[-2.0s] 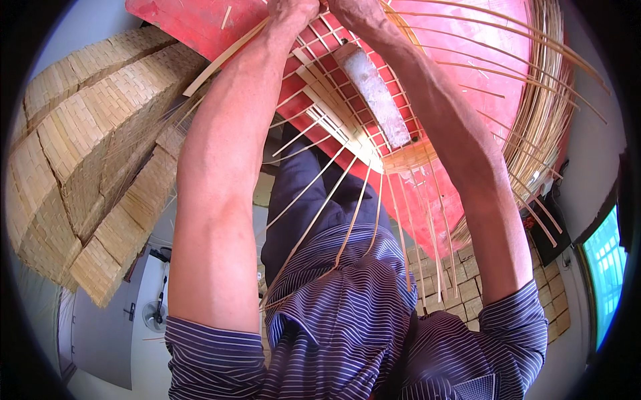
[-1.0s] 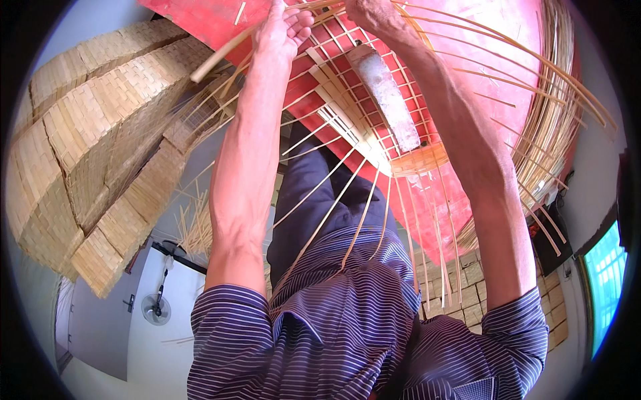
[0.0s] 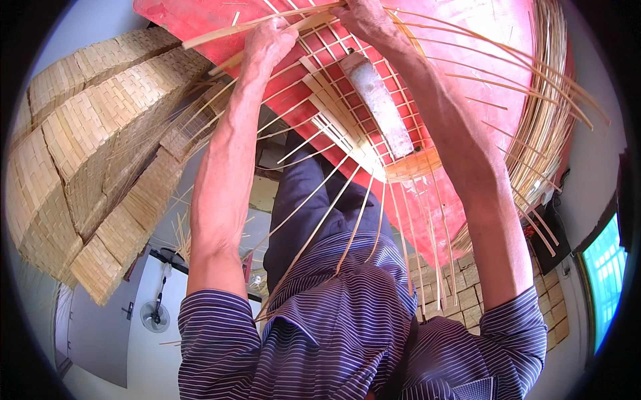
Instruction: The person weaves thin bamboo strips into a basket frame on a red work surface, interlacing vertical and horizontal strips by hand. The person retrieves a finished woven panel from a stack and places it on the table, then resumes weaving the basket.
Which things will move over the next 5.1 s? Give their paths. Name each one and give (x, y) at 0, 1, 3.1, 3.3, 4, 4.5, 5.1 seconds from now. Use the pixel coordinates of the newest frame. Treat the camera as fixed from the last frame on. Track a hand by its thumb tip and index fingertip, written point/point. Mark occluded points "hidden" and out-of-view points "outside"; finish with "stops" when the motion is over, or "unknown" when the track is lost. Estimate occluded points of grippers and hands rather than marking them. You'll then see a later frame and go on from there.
left hand: (294, 31)/(284, 22) outside (268, 22)/(264, 12) (293, 41)/(286, 41) (262, 18)/(262, 26) (294, 51)/(288, 53) (265, 24)/(275, 33)
right hand: (335, 7)/(343, 8) (343, 9)/(347, 10) (326, 5)/(331, 3) (329, 8)/(332, 10) (321, 12)/(334, 8) (319, 12)/(337, 9) outside

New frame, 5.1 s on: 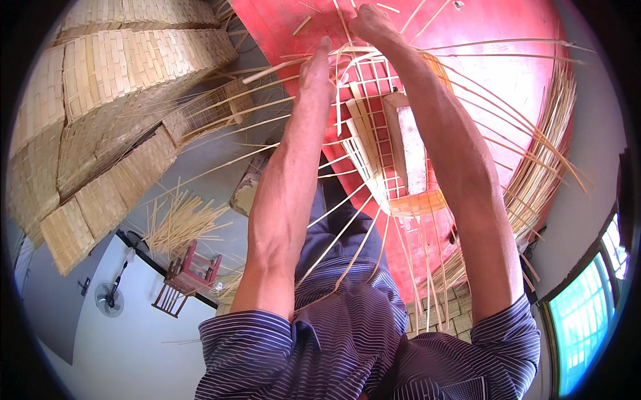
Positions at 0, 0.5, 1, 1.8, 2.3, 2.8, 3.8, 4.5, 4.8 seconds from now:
left hand: (332, 39)/(332, 49) (338, 48)/(329, 32) (324, 40)/(323, 41) (374, 32)/(369, 30) (346, 65)/(343, 70) (302, 32)/(309, 42) (318, 58)/(307, 57) (317, 38)/(311, 38) (315, 38)/(308, 34)
right hand: (354, 12)/(360, 17) (338, 27)/(343, 29) (379, 46)/(377, 39) (369, 44)/(374, 44) (366, 49)/(373, 50) (365, 47)/(378, 51) (373, 54)/(379, 47) (371, 62)/(383, 56) (344, 26)/(348, 23)

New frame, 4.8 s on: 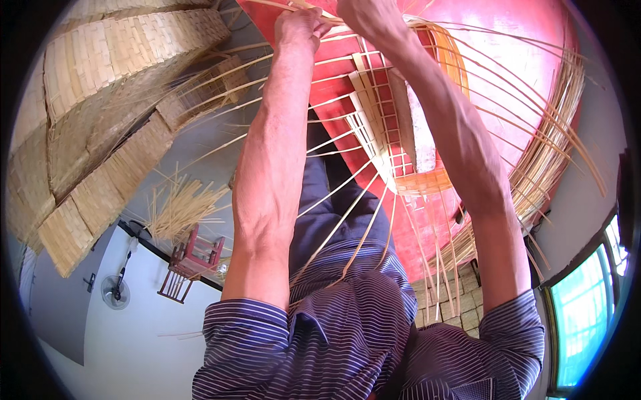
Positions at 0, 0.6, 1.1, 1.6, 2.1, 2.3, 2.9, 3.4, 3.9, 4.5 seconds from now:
left hand: (313, 9)/(306, 6) outside outside (335, 12)/(335, 7) (354, 3)/(355, 2) (360, 1)/(360, 0) outside/(347, 2) (344, 9)/(347, 8) (380, 6)/outside (377, 6)/outside
right hand: outside outside (375, 28)/(384, 26) (366, 22)/(367, 23) (370, 16)/(371, 18) (371, 14)/(370, 13) (360, 56)/(354, 52) (389, 35)/(384, 32) (372, 44)/(372, 39) (372, 46)/(371, 49)

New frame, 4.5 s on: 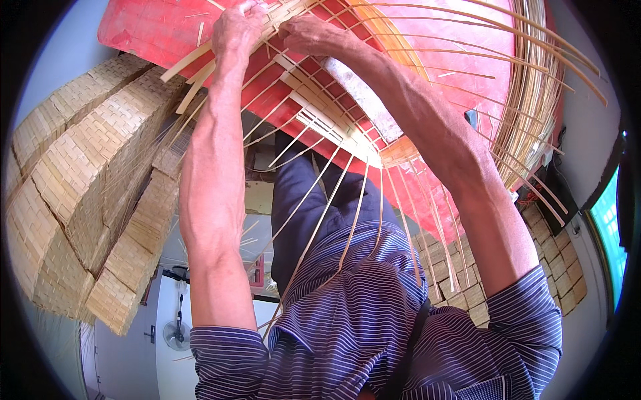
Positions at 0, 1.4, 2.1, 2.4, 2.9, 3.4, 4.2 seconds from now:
unfinished bamboo basket frame: (340, 84) (350, 92) (340, 91) (329, 102) (417, 212) (469, 303) (469, 303)
grey brick: (365, 99) (365, 99) (372, 83) (512, 228) (488, 251) (447, 186) (448, 187)
left hand: (268, 3)/(255, 5) (262, 23)/(261, 16) (227, 30)/(226, 16) (244, 28)/(238, 17) (472, 180)/(476, 173) (472, 153)/(476, 147) (481, 142)/(487, 137)
right hand: (288, 40)/(291, 42) (288, 11)/(290, 5) (356, 99)/(365, 86) (469, 214)/(467, 201) (465, 234)/(474, 234) (422, 173)/(433, 171) (433, 167)/(445, 169)

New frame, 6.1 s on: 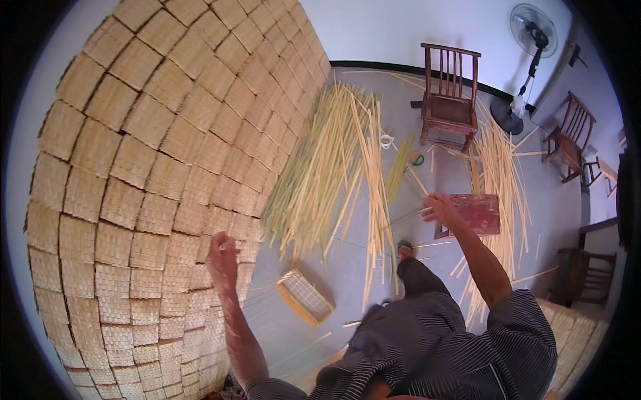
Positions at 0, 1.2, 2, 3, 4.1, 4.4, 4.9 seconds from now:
left hand: (235, 238)/(228, 232) outside outside outside outside outside outside
right hand: (431, 202)/(429, 201) outside outside outside outside outside outside

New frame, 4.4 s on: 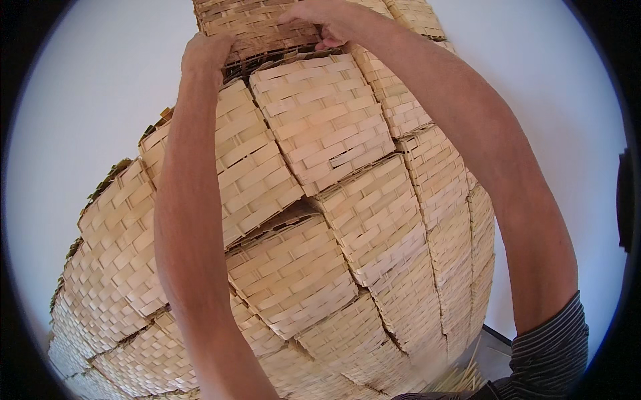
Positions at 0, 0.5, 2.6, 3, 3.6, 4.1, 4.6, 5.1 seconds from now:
left hand: (231, 35)/(223, 40) (224, 18)/outside unknown
right hand: (284, 19)/(300, 13) (294, 6)/(309, 10) unknown

